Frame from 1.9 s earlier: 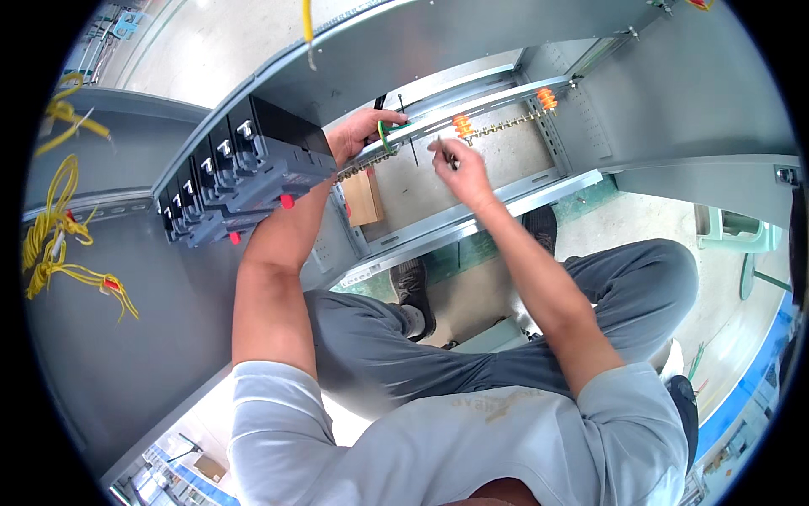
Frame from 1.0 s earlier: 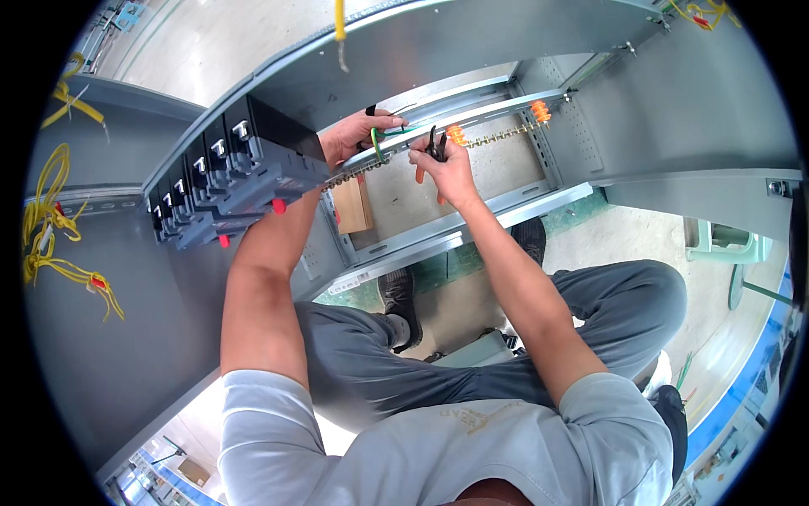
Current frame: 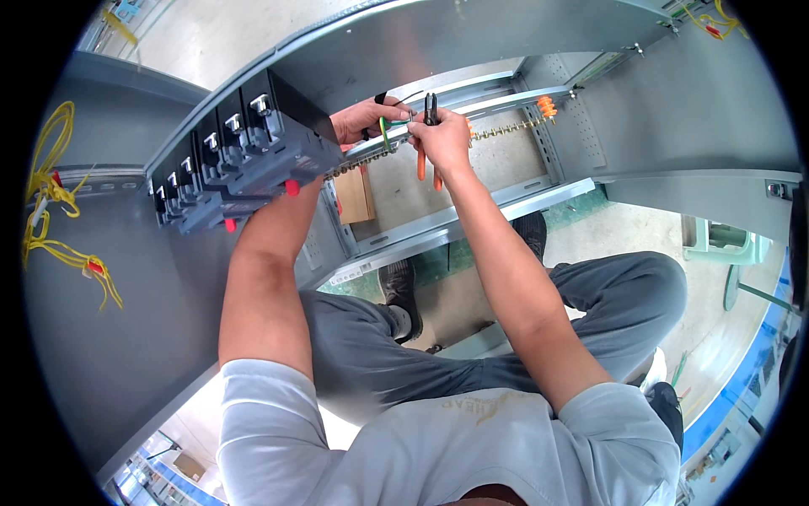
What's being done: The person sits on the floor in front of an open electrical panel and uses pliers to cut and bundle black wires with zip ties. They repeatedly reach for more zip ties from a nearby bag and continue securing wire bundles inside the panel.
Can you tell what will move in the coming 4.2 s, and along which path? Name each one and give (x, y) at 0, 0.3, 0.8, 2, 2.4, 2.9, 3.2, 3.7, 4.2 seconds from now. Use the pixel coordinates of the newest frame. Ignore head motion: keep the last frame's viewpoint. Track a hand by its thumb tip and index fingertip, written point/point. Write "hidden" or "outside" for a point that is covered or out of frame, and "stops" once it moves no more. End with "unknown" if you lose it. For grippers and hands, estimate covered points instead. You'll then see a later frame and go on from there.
orange-handled pliers: (430, 125) (432, 121) (426, 116) (428, 106) (428, 106) (434, 106) (424, 114) (442, 131) (436, 137)
bundle of black zip ties: (380, 101) (384, 100) (380, 100) hidden (386, 117) (390, 114) (386, 115) (363, 103) (383, 106)
left hand: (407, 116)/(413, 117) (410, 113)/(414, 115) (404, 114)/(401, 117) (405, 105)/(400, 112) (408, 148)/(390, 134) (406, 145)/(388, 141) (403, 146)/(386, 139) (393, 104)/(380, 111) (397, 118)/(380, 127)
right hand: (413, 125)/(417, 126) (417, 125)/(422, 123) (410, 122)/(416, 118) (413, 112)/(419, 112) (411, 109)/(412, 109) (417, 102)/(419, 103) (408, 117)/(408, 118) (422, 130)/(422, 129) (419, 125)/(418, 127)

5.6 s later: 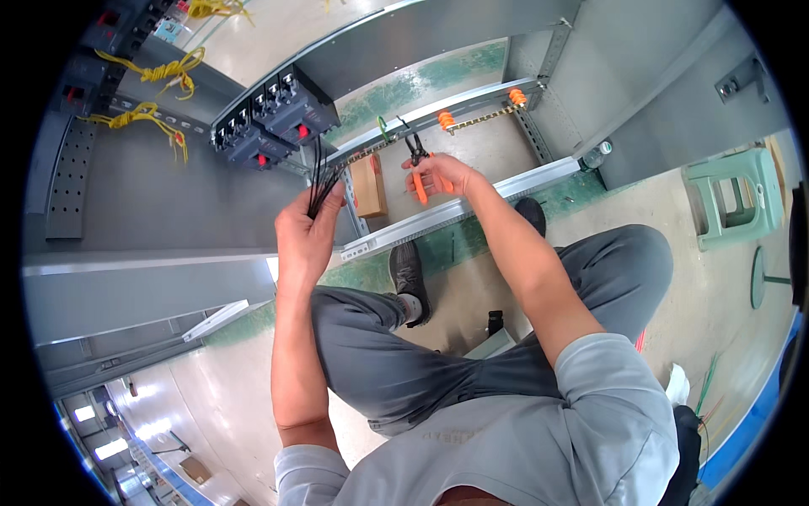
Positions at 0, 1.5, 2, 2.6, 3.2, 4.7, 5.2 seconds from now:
orange-handled pliers: (420, 161) (408, 133) (434, 144) (383, 230) (388, 352) outside outside
bundle of black zip ties: (317, 194) (296, 176) (298, 156) (333, 238) (317, 296) (550, 469) (561, 482)
left hand: (338, 183)/(338, 204) (323, 169)/(343, 192) (335, 160)/(361, 182) (363, 238)/(387, 270) (347, 300)/(367, 298) (551, 467)/(537, 465) (564, 484)/(546, 478)
right hand: (419, 169)/(408, 167) (408, 134)/(398, 141) (421, 152)/(414, 153) (363, 235)/(375, 226) (343, 357)/(377, 321) outside/(565, 489) outside

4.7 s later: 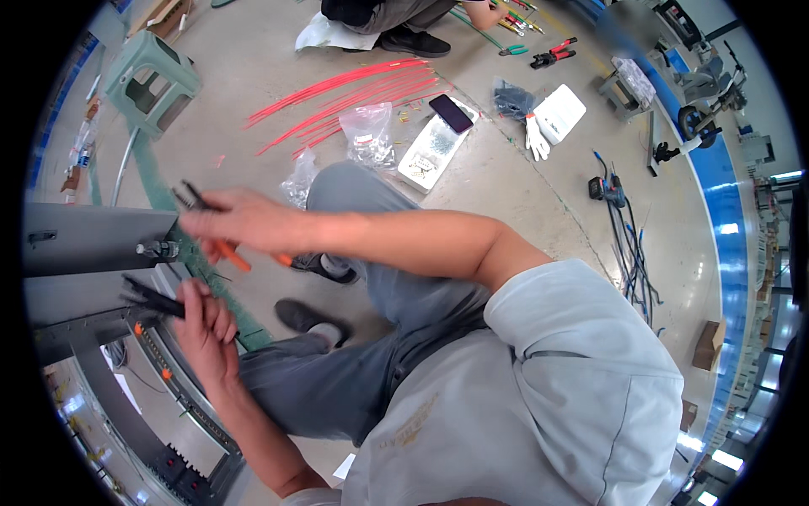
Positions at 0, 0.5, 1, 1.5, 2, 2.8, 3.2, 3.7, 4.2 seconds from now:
orange-handled pliers: (210, 219) (496, 102) (507, 186) (500, 184) stops
bundle of black zip ties: (164, 304) (194, 252) (254, 190) (264, 240) (278, 247) (280, 244) (281, 246) (286, 248) (373, 204)
clear bag of black zip ties: (512, 99) (512, 99) (512, 99) (512, 99) (512, 102) (509, 104) (498, 112) (495, 114) (493, 131)
left hand: (182, 285)/(201, 290) (206, 234)/(228, 248) (267, 187)/(285, 202) (266, 235)/(289, 243) (279, 242)/(302, 253) (285, 239)/(307, 252) (290, 241)/(310, 253) (294, 242)/(314, 256) (398, 203)/(397, 215)
right hand: (187, 217)/(199, 234) (473, 101)/(477, 108) (497, 194)/(507, 193) (514, 115)/(514, 116) (514, 116)/(520, 123) (508, 117)/(514, 124) (495, 128)/(495, 131) (500, 131)/(503, 138) (490, 149)/(492, 155)

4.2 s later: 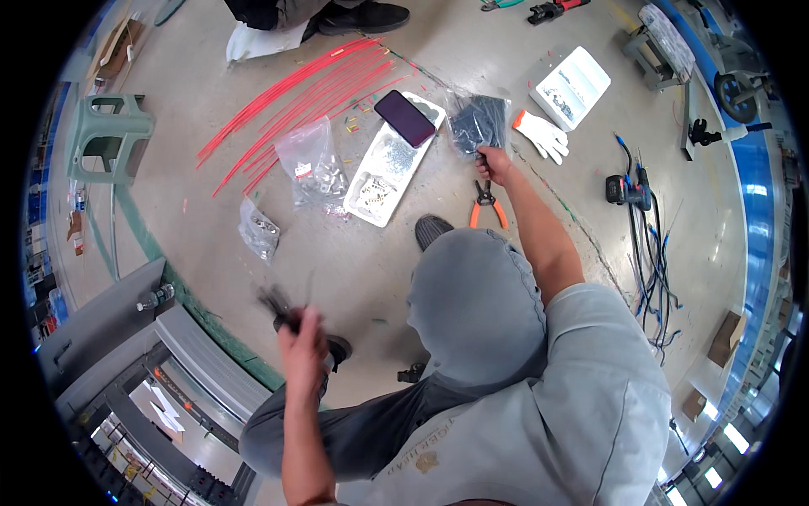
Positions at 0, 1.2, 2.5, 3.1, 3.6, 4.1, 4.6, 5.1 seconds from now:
bundle of black zip ties: (287, 316) (462, 186) (462, 178) (424, 213) (355, 272) (322, 314) (292, 358) (292, 383)
clear bag of black zip ties: (479, 123) (482, 152) (484, 150) (488, 158) stops
handful of black zip ties: hidden (497, 194) (487, 198) (529, 240) (567, 267) (569, 186) (311, 365) hidden
left hand: (315, 308)/(318, 319) (470, 193)/(461, 199) (475, 183)/(469, 189) (442, 216)/(448, 223) (369, 266)/(379, 271) (335, 306)/(362, 292) (287, 349)/(315, 334) (270, 373)/(300, 373)
right hand: (477, 147)/(479, 156) (495, 174)/(494, 191) (478, 179)/(478, 190) (536, 257)/(541, 270) (567, 271)/(569, 276) (554, 203)/(558, 224) (328, 389)/(323, 364) (328, 397)/(328, 382)

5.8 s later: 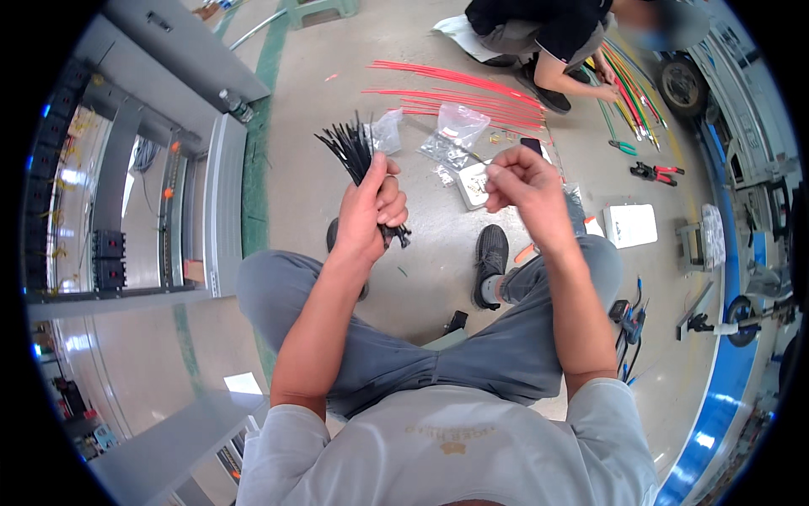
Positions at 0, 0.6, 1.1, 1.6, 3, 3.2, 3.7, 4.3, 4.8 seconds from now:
bundle of black zip ties: (364, 175) (411, 186) (427, 188) (444, 178) (442, 188) (437, 188) (414, 183) (424, 216) (322, 249)
single black zip tie: (458, 147) (404, 182) (422, 188) (434, 196) (441, 196) (442, 196) (454, 199) (450, 232) (361, 218)
left hand: (372, 151)/(400, 174) (388, 156)/(443, 167) (418, 168)/(443, 196) (439, 191)/(428, 194) (435, 195)/(429, 197) (438, 188)/(440, 194) (437, 194)/(434, 194) (432, 222)/(429, 224) (312, 235)/(330, 224)
right hand: (493, 169)/(494, 172) (461, 207)/(462, 200) (459, 211)/(454, 197) (450, 209)/(449, 195) (453, 199)/(451, 193) (458, 193)/(456, 190) (469, 203)/(470, 205) (477, 216)/(472, 219) (629, 233)/(621, 233)

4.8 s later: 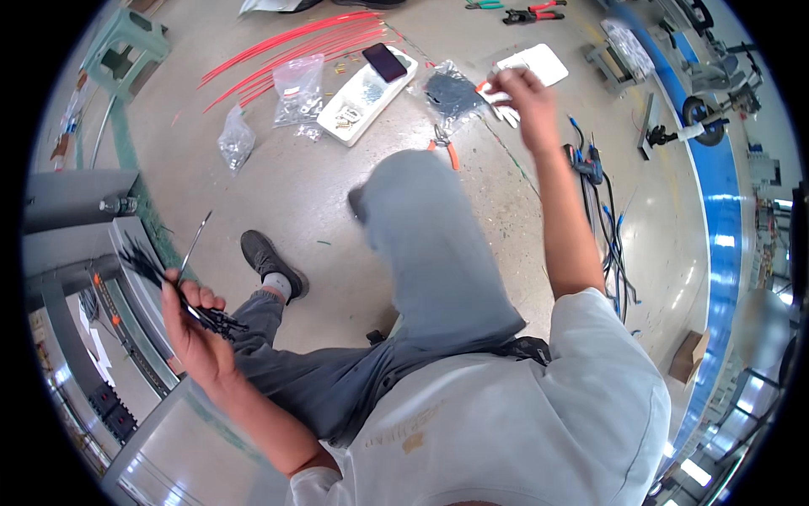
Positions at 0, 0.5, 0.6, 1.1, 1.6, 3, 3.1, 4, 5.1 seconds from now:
orange-handled pliers: (442, 143) (471, 148) (464, 166) (412, 240) (258, 464) outside outside outside hidden
bundle of black zip ties: (181, 296) (204, 392) (256, 416) (279, 448) outside outside outside (334, 446) outside
single black zip tie: (195, 245) (219, 363) (248, 389) (276, 446) (306, 505) outside outside hidden hidden
left hand: (164, 291)/(175, 270) (211, 395)/(209, 380) (242, 417)/(240, 403) (280, 461)/(278, 448) outside/(305, 505) outside outside (331, 455)/(339, 452) unknown
right hand: (506, 72)/(499, 78) (478, 154)/(480, 153) (467, 168)/(470, 177) (396, 146)/(402, 150) (248, 459)/(216, 431) outside outside outside unknown

